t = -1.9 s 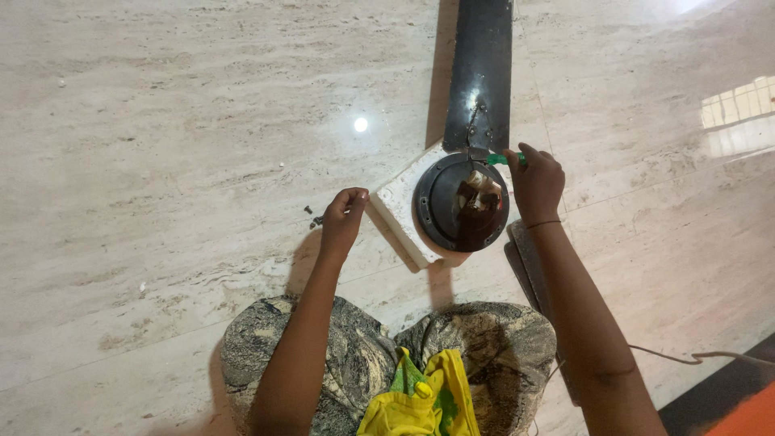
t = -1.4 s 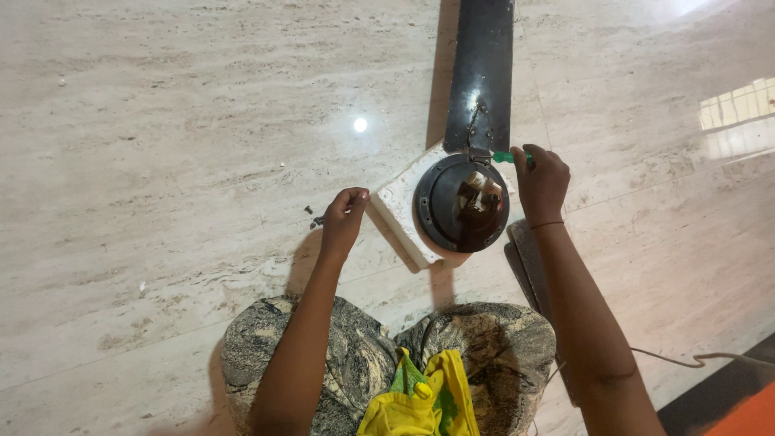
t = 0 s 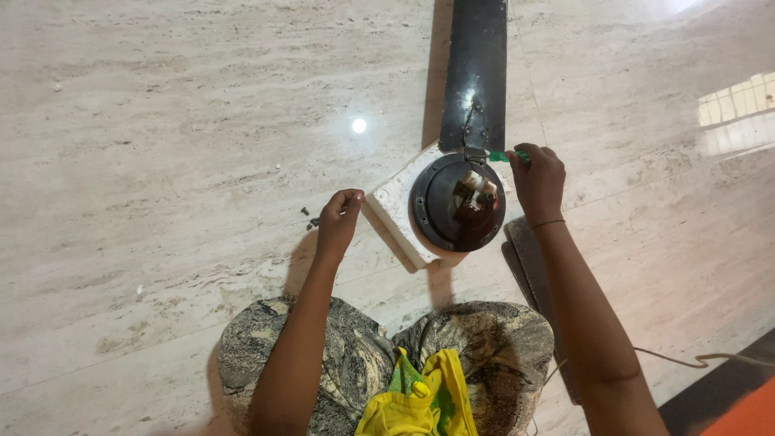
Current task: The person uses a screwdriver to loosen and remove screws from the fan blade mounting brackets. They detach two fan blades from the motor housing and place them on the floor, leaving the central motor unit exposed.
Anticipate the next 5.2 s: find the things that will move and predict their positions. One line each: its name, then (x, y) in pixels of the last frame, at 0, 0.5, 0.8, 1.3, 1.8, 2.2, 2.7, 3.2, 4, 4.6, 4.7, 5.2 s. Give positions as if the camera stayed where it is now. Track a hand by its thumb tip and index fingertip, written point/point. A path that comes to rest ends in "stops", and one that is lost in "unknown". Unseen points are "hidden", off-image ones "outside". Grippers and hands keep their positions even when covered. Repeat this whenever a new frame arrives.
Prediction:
green-handled screwdriver: (499, 156) (496, 157) (494, 155) (495, 153) (493, 151) (491, 147) (497, 140) (491, 141) (485, 135) stops
dark fan blade: (476, 68) (476, 68) (476, 68) (476, 68) (476, 68) (476, 68) (476, 68) (461, 68) (451, 78) stops
left hand: (358, 196)/(362, 195) (358, 196)/(362, 195) (358, 197)/(362, 196) (357, 197)/(360, 196) (356, 200)/(359, 198) (353, 201)/(356, 200) (362, 197)/(361, 196) (430, 131)/(421, 139) (427, 136)/(420, 137) stops
right hand: (508, 153)/(517, 149) (505, 155)/(513, 149) (496, 156)/(512, 149) (510, 154)/(508, 139) (494, 151)/(504, 138) (502, 147)/(506, 129) (503, 139)/(515, 125) (493, 141)/(508, 128) (494, 136)/(500, 118) stops

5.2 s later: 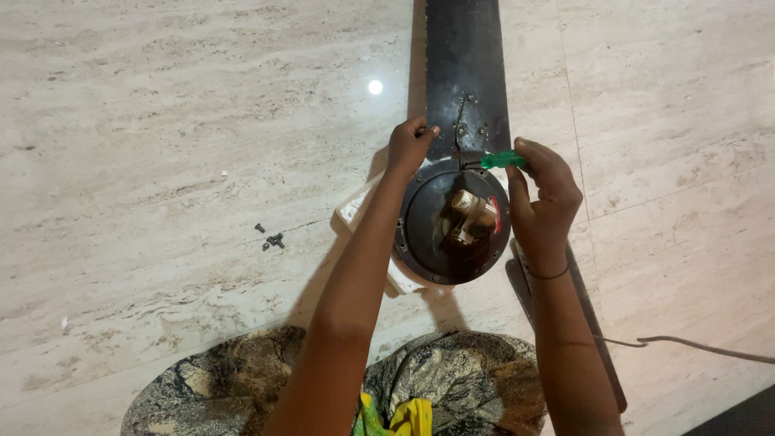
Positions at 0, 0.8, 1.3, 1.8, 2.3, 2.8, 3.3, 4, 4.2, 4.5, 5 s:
green-handled screwdriver: (495, 160) (493, 160) (506, 155) (504, 155) (503, 153) (502, 154) (510, 159) (513, 166) (520, 168) (528, 169) (531, 170)
left hand: (438, 129)/(432, 129) (441, 128)/(435, 132) (443, 129)/(436, 132) (445, 129)/(437, 137) (445, 127)/(438, 123) (448, 125)/(438, 122) (406, 129)/(388, 106) (312, 214)/(312, 190) stops
right hand: (509, 165)/(517, 143) (511, 166)/(511, 146) (528, 160)/(532, 135) (522, 157)/(531, 133) (516, 154)/(524, 143) (528, 161)/(524, 138) (529, 157)/(533, 138) (536, 162)/(539, 144) (541, 159)/(559, 134) (555, 172)/(553, 154) (560, 176)/(568, 155)

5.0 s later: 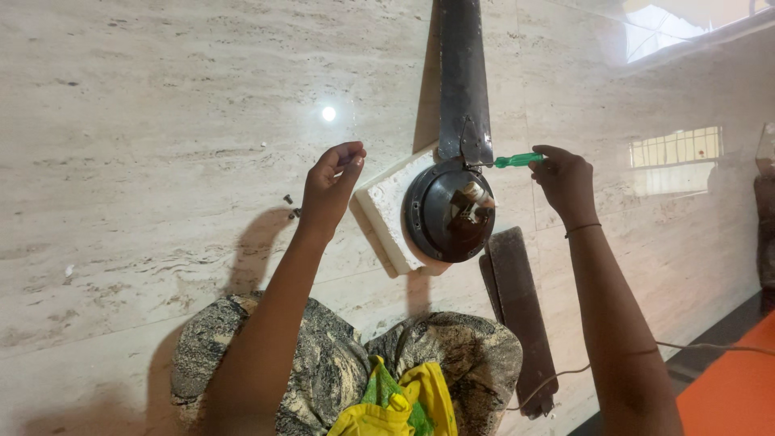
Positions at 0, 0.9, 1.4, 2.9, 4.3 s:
green-handled screwdriver: (511, 161) (516, 160) (519, 154) (518, 151) (535, 200)
right hand: (532, 164)/(537, 151) (535, 157)/(542, 149) (534, 155)/(539, 141) (535, 151)/(537, 138) (549, 220)/(557, 214)

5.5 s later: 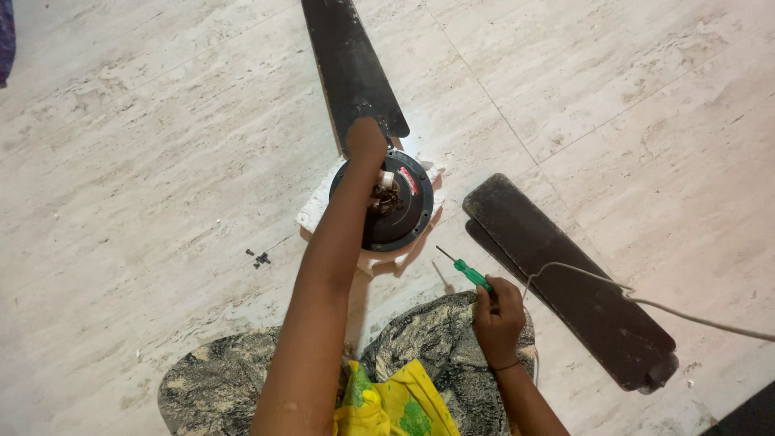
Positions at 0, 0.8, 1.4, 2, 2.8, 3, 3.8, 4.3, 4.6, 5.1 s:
green-handled screwdriver: (467, 270) (460, 267) (458, 266) (469, 265) (329, 327) (319, 303) (322, 285) (320, 286) (305, 293) (299, 297)
dark fan blade: (349, 61) (349, 61) (349, 61) (349, 61) (349, 61) (349, 61) (384, 74) (512, 90) (649, 254) (613, 309)
left hand: (374, 134)/(373, 132) (369, 135)/(369, 132) (372, 137)/(364, 136) (305, 216)/(314, 216) (308, 298)/(331, 314) (295, 288)/(316, 299) (302, 264)/(322, 278) (299, 269)/(320, 280) (286, 279)/(306, 288) (277, 289)/(297, 294)
right hand: (481, 287)/(486, 279) (470, 282)/(477, 274) (469, 280)/(475, 274) (481, 281)/(487, 275) (360, 335)/(359, 320) (423, 221)/(426, 213) (430, 96)/(422, 93) (522, 165)/(513, 145) (545, 259)/(560, 241) (535, 248)/(543, 246)

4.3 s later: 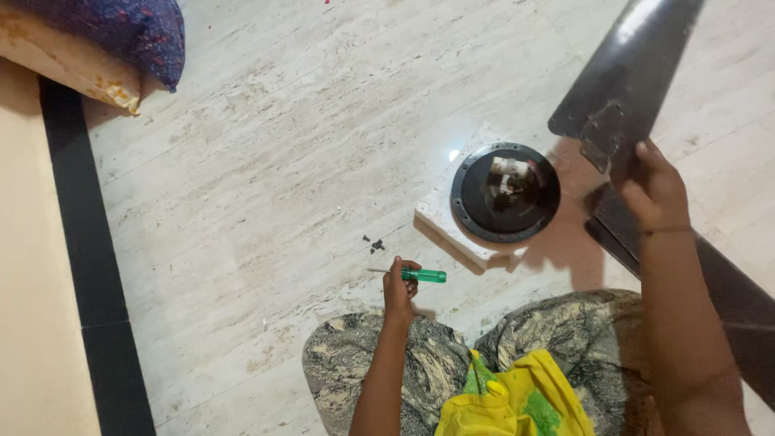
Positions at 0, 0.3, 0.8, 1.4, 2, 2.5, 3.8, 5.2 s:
green-handled screwdriver: (415, 275) (401, 281) (393, 285) (397, 284) (408, 278) (411, 288) (422, 293) (438, 309)
dark fan blade: (633, 61) outside (770, 313) (705, 288) (695, 272) (686, 308) stops
left hand: (396, 258)/(415, 269) (383, 267)/(401, 277) (374, 277)/(392, 283) (382, 273)/(399, 278) (391, 269)/(409, 275) (393, 278)/(411, 286) (405, 282)/(423, 289) (428, 285)/(443, 284)
right hand: (637, 146)/(625, 126) (670, 250)/(687, 231) (651, 242)/(662, 241) (632, 240)/(646, 253) (611, 244)/(617, 247) (549, 375)/(540, 352) (566, 407)/(561, 394) (443, 314)/(442, 303)

